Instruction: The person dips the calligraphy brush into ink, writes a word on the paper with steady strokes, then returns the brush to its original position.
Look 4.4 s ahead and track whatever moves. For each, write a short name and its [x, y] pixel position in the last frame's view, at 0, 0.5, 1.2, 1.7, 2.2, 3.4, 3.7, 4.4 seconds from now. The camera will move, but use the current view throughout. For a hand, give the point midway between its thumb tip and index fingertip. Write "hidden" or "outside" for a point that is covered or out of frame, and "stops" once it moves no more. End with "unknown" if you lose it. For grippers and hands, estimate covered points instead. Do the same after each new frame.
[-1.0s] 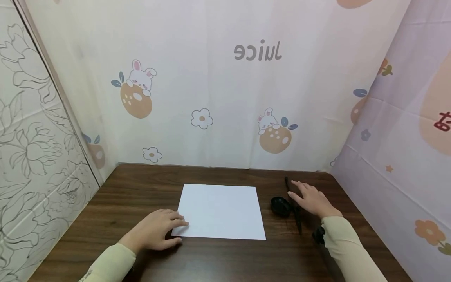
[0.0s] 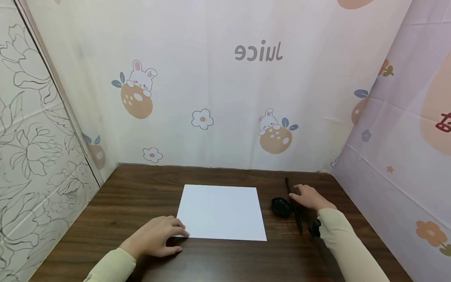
black calligraphy brush: [294, 205] [294, 205] [293, 205] [294, 204] [294, 200] [299, 185] [301, 181] [301, 172]
right hand: [300, 193] [300, 192] [299, 194] [299, 193] [300, 190] [306, 173] [308, 169] [310, 165]

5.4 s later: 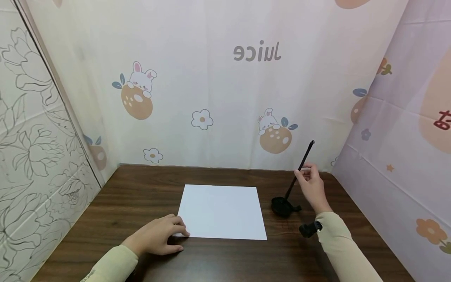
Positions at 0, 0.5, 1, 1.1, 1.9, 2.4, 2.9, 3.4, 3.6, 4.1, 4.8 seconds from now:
black calligraphy brush: [299, 172] [298, 174] [299, 174] [300, 173] [307, 176] [311, 178] [313, 179] [315, 179] [315, 179] [320, 178] [316, 164]
right hand: [307, 169] [306, 171] [308, 170] [309, 170] [318, 170] [321, 173] [324, 174] [327, 175] [327, 175] [332, 173] [326, 160]

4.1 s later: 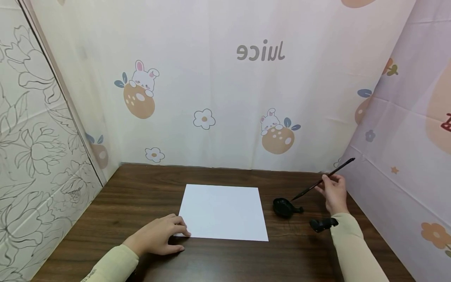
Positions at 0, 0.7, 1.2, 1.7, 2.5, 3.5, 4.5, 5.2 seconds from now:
black calligraphy brush: [323, 179] [319, 165] [307, 155] [284, 154] [256, 155] [222, 163] [203, 168] [197, 168]
right hand: [335, 174] [329, 161] [315, 152] [293, 150] [263, 152] [227, 161] [208, 167] [201, 168]

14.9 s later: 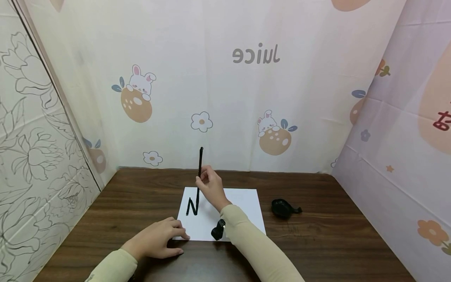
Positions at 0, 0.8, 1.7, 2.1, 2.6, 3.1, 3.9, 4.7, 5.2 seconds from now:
black calligraphy brush: [199, 177] [200, 175] [203, 172] [207, 169] [209, 170] [209, 172] [210, 174] [211, 175] [211, 177]
right hand: [204, 176] [205, 173] [208, 170] [212, 168] [213, 169] [214, 171] [214, 173] [216, 175] [216, 176]

